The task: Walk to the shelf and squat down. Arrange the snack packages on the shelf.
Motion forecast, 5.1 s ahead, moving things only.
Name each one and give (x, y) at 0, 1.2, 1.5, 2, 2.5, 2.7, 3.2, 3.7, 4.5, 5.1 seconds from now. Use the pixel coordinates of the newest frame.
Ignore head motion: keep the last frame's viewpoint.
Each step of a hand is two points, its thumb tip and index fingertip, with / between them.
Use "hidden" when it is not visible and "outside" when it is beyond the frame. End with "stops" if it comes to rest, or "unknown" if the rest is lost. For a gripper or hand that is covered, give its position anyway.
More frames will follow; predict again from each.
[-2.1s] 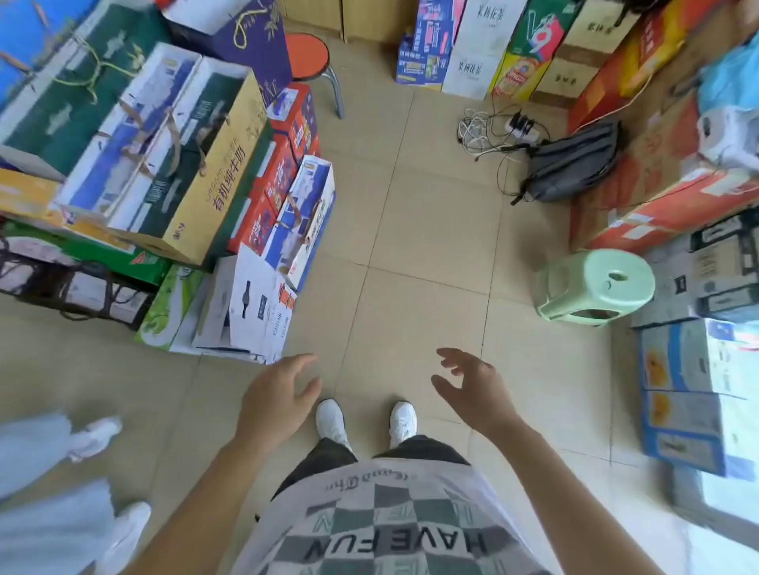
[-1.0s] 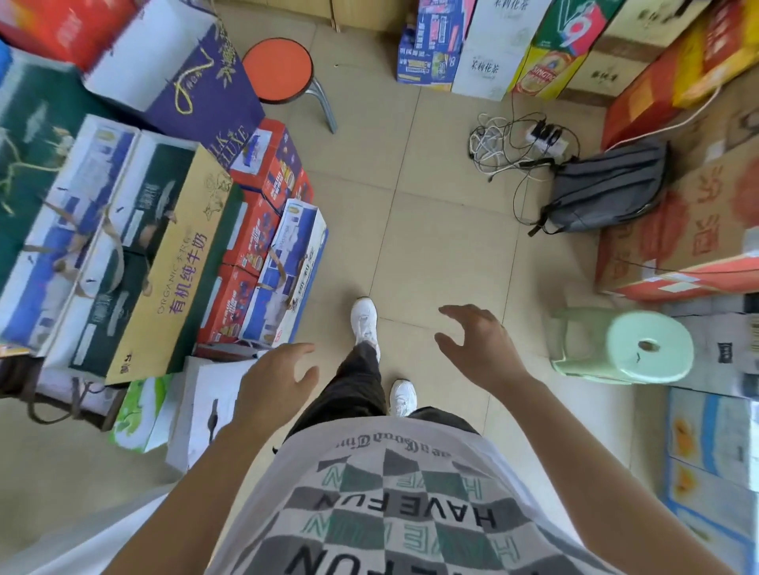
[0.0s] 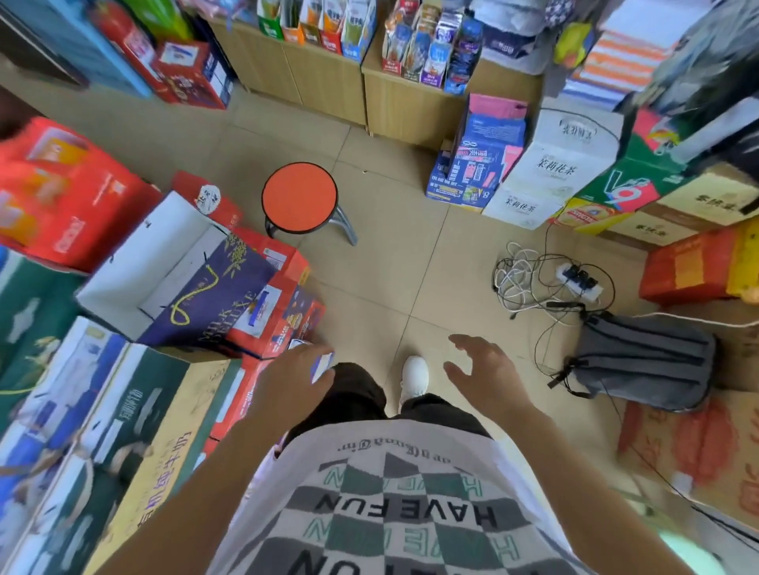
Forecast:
orange and white snack packet: hidden (333, 21) (333, 21) (333, 21) (333, 21) (333, 21) (331, 15) (353, 31) (338, 42) (329, 46)
orange and white snack packet: hidden (315, 8) (315, 8) (315, 8) (315, 8) (315, 8) (315, 8) (318, 8) outside (320, 40)
left hand: (332, 369)/(331, 350) (310, 36)/(309, 36) (300, 11)/(296, 19) outside outside (316, 35)/(325, 14) (320, 30)/(321, 31) outside outside (316, 16)/(318, 22)
right hand: (450, 364)/(453, 337) (413, 19)/(414, 14) outside outside outside (327, 25)/(336, 5) (337, 7)/(337, 4) (363, 27)/(360, 25) (345, 28)/(345, 29) (327, 31)/(331, 32)

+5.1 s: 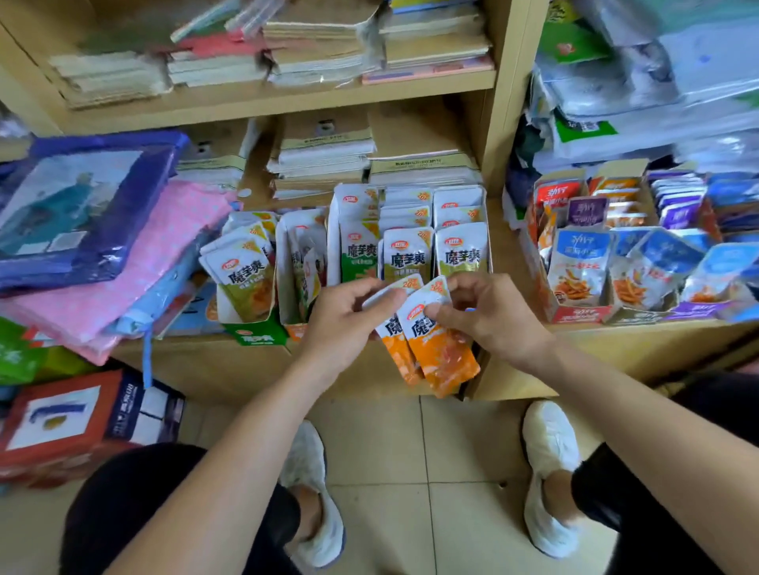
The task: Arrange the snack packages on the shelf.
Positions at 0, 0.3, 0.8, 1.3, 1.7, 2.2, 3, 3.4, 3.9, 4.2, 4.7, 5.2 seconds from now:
orange and white snack packet: (439, 337) (450, 364) (400, 321) (377, 274) (380, 260) (388, 261) (389, 261) (336, 210) (310, 254) stops
orange and white snack packet: (397, 326) (409, 356) (370, 330) (353, 281) (356, 267) (364, 268) (361, 268) (333, 217) hidden hidden hidden hidden
red and white snack packet: hidden hidden hidden hidden hidden hidden (292, 292) (285, 294) (276, 289) (281, 288) (303, 278) (336, 243)
olive and white snack packets: (242, 273) (242, 273) (242, 273) (247, 266) (235, 260) (220, 252) (266, 267) hidden hidden hidden (261, 280) (266, 265)
left hand: (397, 290)/(404, 301) (418, 329)/(419, 325) (294, 284)/(292, 270) (245, 259)/(235, 245) (333, 281)/(324, 242) (318, 250)/(307, 209) (284, 273)/(279, 243) (276, 272)/(270, 254) (273, 266)/(261, 236) (266, 259)/(263, 250) (255, 265)/(256, 238) (259, 282)/(273, 274)
right hand: (428, 308)/(433, 304) (432, 335)/(438, 332) (398, 328)/(391, 313) (368, 274)/(371, 270) (375, 254)/(380, 256) (381, 255)/(389, 258) (384, 253)/(397, 266) (331, 207)/(337, 204) (332, 274)/(332, 251) (278, 321)/(291, 274) (309, 276)/(307, 270) (358, 230)/(347, 234)

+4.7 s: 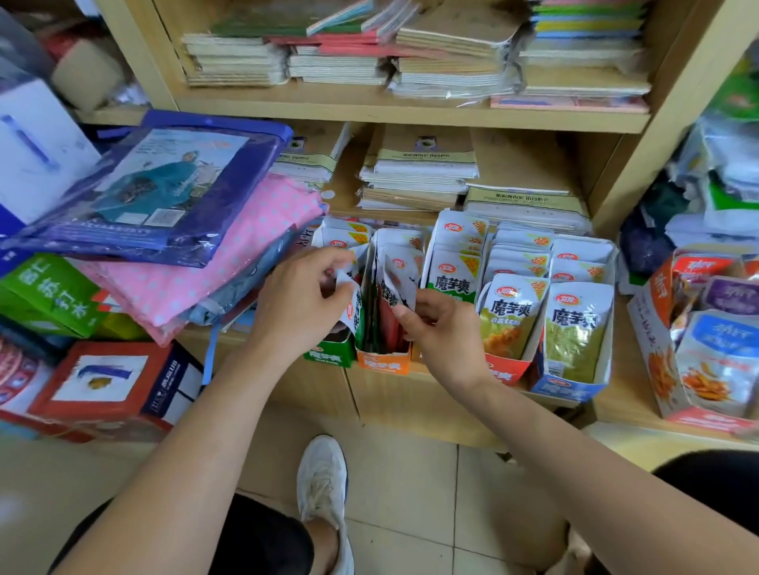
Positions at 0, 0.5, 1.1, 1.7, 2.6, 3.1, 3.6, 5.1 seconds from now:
red and white snack packet: (393, 306) (442, 278) (574, 249) (637, 280) (650, 269) (651, 266) (674, 264) (524, 307)
olive and white snack packets: (347, 299) (358, 284) (350, 289) (342, 293) stops
golden brown and white snack packet: (509, 315) (509, 315) (509, 315) (539, 326) (546, 334) (546, 339) (545, 339) (530, 355)
left hand: (348, 283)/(355, 254) (349, 302)/(367, 297) (385, 299)/(392, 281) (532, 318)/(539, 279) (545, 339)/(528, 336) (544, 344)/(524, 331) (536, 344)/(518, 336) (525, 352)/(508, 302)
right hand: (400, 306)/(397, 297) (471, 270)/(455, 270) (611, 239)/(601, 223) (682, 261)/(669, 259) (694, 253)/(685, 246) (683, 250)/(679, 266) (668, 261)/(662, 258) (560, 300)/(555, 275)

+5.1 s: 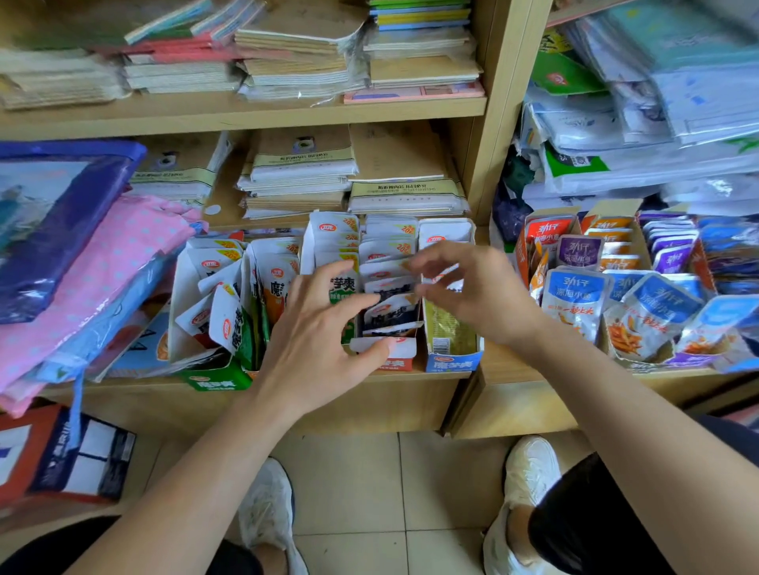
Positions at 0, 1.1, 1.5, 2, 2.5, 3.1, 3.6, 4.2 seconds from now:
green and white snack packets: (339, 288) (339, 288) (339, 288) (339, 288) (339, 288) (317, 321) (319, 304) (312, 305)
golden brown and white snack packet: (385, 345) (377, 349) (372, 333) (363, 314) (336, 324) stops
left hand: (390, 341)/(377, 295) (380, 348)/(371, 332) (253, 293)/(239, 265) (295, 285)/(281, 276) (250, 289)/(250, 266) (287, 311)/(288, 269) (295, 341)/(284, 343) (291, 337)/(284, 339)
right hand: (422, 284)/(413, 261) (419, 320)/(404, 298) (365, 342)/(360, 293) (376, 302)/(371, 270) (335, 288)/(329, 249) (343, 317)/(336, 307) (342, 268)/(342, 254) (344, 258)/(344, 259)

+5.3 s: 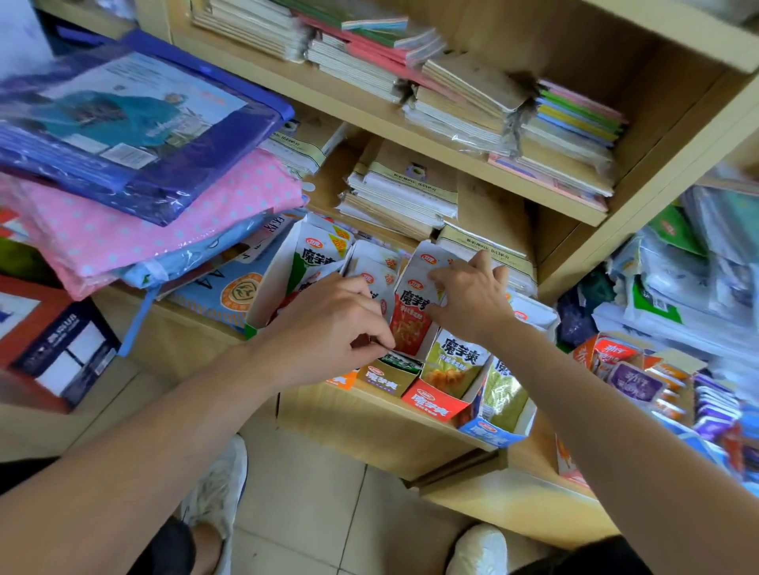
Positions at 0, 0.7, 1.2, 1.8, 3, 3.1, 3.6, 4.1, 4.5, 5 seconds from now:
green and white snack packets: (398, 362) (402, 356) (403, 357) (398, 355) (422, 324) (426, 308) (493, 346) (517, 364) (513, 339) (445, 303)
red and white snack packet with yellow corner: (412, 315) (412, 315) (412, 315) (412, 315) hidden hidden (467, 379) (464, 369) (408, 315) (204, 223)
left hand: (388, 350)/(392, 352) (390, 350)/(392, 351) (391, 349)/(393, 351) (389, 346)/(390, 351) (419, 287)/(408, 288) (413, 262)/(407, 263) (469, 302)/(462, 301) (494, 365)/(493, 348) (422, 293)/(417, 294) (202, 207)/(205, 201)
right hand: (432, 300)/(437, 282) (430, 297)/(433, 274) (430, 286)/(434, 277) (435, 280)/(433, 286) (464, 364)/(477, 331) (460, 360)/(480, 321) (503, 381)/(508, 352) (530, 386)/(511, 373) (515, 355)/(504, 343) (435, 334)/(436, 318)

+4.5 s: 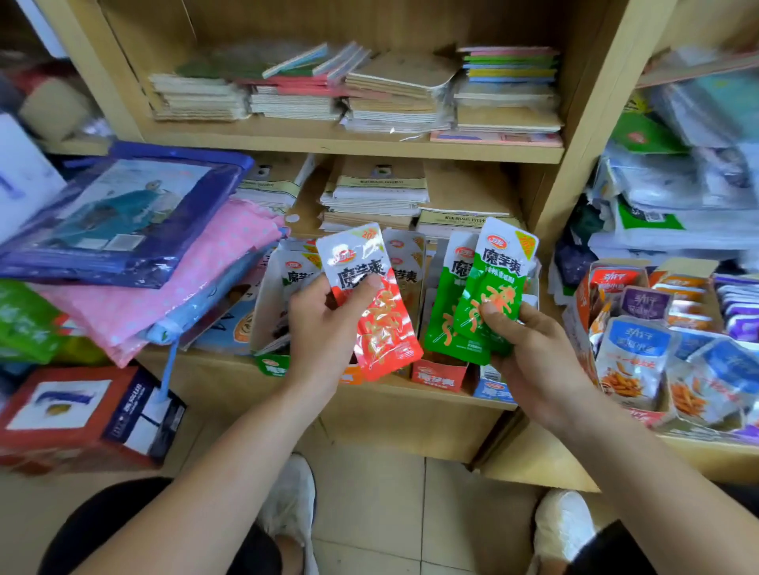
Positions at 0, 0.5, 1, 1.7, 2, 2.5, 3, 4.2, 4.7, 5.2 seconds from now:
green and white snack packets: (482, 295) (401, 281) (256, 216) (267, 282) stops
red and white snack packet with yellow corner: (369, 301) (183, 275) (145, 277) (158, 273) (227, 268) (420, 275) (532, 295) (549, 299) stops
golden brown and white snack packet: (444, 330) (444, 330) (444, 330) (444, 330) (444, 330) (444, 330) (444, 330) (443, 344) (443, 345) (440, 350)
left hand: (372, 277)/(370, 280) (174, 264)/(175, 258) (128, 265)/(133, 267) (144, 260)/(144, 256) (208, 264)/(207, 251) (355, 309)/(354, 279) (375, 325)/(370, 285) (460, 349)/(452, 331) (449, 348)/(449, 344) (453, 354)/(461, 340)
right hand: (484, 309)/(476, 301) (403, 311)/(402, 297) (281, 239)/(278, 223) (285, 254)/(278, 234) (281, 280)/(282, 251) (425, 273)/(438, 268) (536, 289)/(549, 293) (550, 292)/(568, 288) stops

